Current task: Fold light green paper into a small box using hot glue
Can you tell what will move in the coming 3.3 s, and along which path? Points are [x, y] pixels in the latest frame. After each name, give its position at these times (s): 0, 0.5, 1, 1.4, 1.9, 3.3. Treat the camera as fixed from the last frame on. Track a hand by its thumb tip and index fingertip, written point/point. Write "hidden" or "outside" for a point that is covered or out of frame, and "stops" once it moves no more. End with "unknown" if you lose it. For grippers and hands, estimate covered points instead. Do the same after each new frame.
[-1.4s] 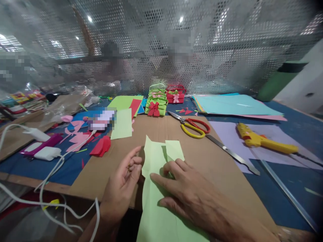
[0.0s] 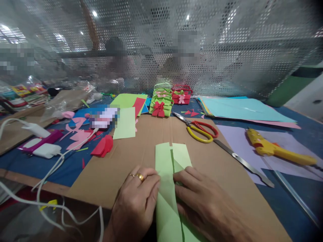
light green paper sheet: [174, 194] [176, 195] [176, 196] [176, 196] [177, 195] [182, 201]
left hand: [154, 185]/[163, 182] [160, 187]/[162, 184] [161, 188]/[164, 185] [162, 188]/[167, 178] [164, 190]/[168, 177] [182, 201]/[184, 188]
right hand: [173, 198]/[175, 205] [185, 184]/[181, 191] [182, 179]/[177, 184] [181, 179]/[174, 183] [182, 179]/[174, 183] [242, 169]/[233, 162]

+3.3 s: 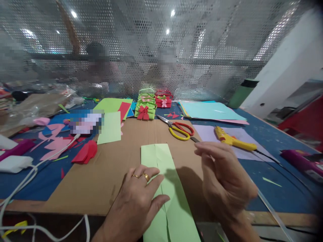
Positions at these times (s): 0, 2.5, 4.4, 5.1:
light green paper sheet: [165, 191] [166, 185] [165, 181] [165, 181]
yellow hot glue gun: [231, 141] [231, 141] [216, 134] [177, 147]
left hand: [165, 191]/[166, 180] [165, 190]/[164, 181] [164, 199]/[153, 156] [159, 193]/[151, 157]
right hand: [205, 155]/[197, 150] [241, 173]/[220, 162] [220, 142]/[221, 154] [181, 154]/[175, 156]

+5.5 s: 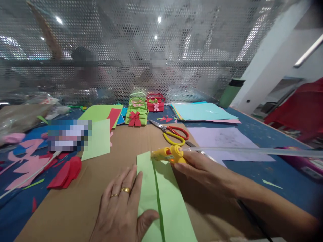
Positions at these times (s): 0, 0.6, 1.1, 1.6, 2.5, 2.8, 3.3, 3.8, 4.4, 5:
yellow hot glue gun: [171, 155] [173, 153] [173, 153] [174, 153] [172, 153] [171, 152] [171, 152] [174, 149] [186, 143] [179, 149]
left hand: [152, 212]/[142, 174] [146, 210]/[139, 175] [147, 207]/[139, 174] [135, 170]/[140, 168] [146, 156]/[147, 163] [146, 157]/[146, 165] [145, 157]/[145, 165] [145, 157]/[147, 157] [146, 159]/[146, 161] [151, 175]/[150, 166]
right hand: [173, 164]/[174, 167] [176, 162]/[181, 169] [176, 162]/[181, 169] [175, 160]/[179, 167] [175, 161]/[174, 164] [174, 160]/[173, 163] [175, 160]/[173, 164] [177, 158]/[175, 162] [188, 151]/[193, 167] [183, 157]/[185, 164]

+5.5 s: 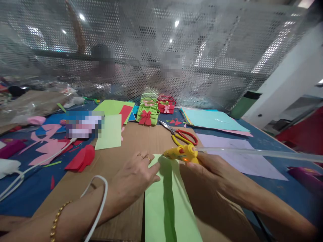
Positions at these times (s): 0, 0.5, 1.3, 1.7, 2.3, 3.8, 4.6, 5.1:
light green paper sheet: [168, 198] [167, 199] [167, 199] [167, 200] [168, 201] [167, 203] [169, 206] [174, 210]
yellow hot glue gun: [184, 154] [184, 155] [184, 155] [185, 156] [202, 140] [181, 141] [200, 134] [255, 154]
left hand: [155, 176]/[156, 169] [157, 177]/[157, 168] [156, 177]/[157, 169] [156, 177]/[156, 169] [156, 176]/[156, 169] [160, 168]/[162, 163] [178, 197]/[178, 170] [174, 188]/[177, 162]
right hand: [187, 162]/[188, 169] [187, 163]/[189, 170] [188, 163]/[188, 170] [189, 164]/[188, 170] [202, 150]/[198, 165] [181, 150]/[175, 158] [204, 144]/[189, 152] [253, 167]/[246, 157]

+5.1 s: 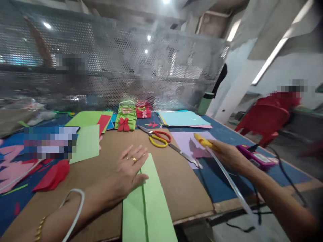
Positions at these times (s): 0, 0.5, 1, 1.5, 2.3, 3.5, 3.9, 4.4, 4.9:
light green paper sheet: [145, 200] [142, 203] [142, 200] [142, 196] [140, 189] [137, 195] [139, 198] [138, 194] [137, 192]
yellow hot glue gun: [203, 141] [196, 143] [199, 145] stops
left hand: [144, 181]/[147, 159] [146, 182]/[152, 163] [139, 164]/[144, 147] [136, 168]/[144, 170] [122, 169]/[123, 174] [123, 180]/[119, 173] [124, 177]/[119, 173] [124, 180]/[120, 173] [123, 181]/[120, 173]
right hand: [202, 151]/[199, 145] [197, 146]/[195, 140] [180, 205]/[165, 195] [161, 157]/[151, 158] [142, 169]/[138, 177] [141, 175]/[133, 181] [144, 175]/[135, 180] [141, 176]/[132, 181] [137, 181]/[132, 179]

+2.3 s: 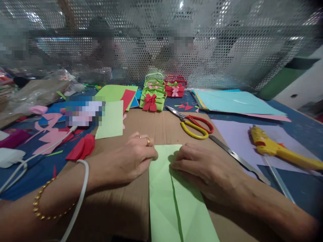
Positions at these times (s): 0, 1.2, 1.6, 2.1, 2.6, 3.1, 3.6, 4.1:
light green paper sheet: [176, 192] [174, 200] [175, 204] [174, 199] [172, 195] [171, 197] [174, 201] [176, 205]
left hand: [153, 158]/[154, 164] [154, 172]/[149, 161] [155, 168]/[149, 162] [155, 172]/[150, 162] [154, 172]/[151, 161] [154, 173]/[150, 161] [157, 165]/[151, 161] [159, 152]/[164, 140]
right hand: [180, 167]/[173, 174] [181, 176]/[168, 179] [183, 175]/[169, 176] [179, 178]/[166, 178] [174, 182]/[166, 176] [168, 192]/[158, 191] [188, 185]/[164, 180] unknown

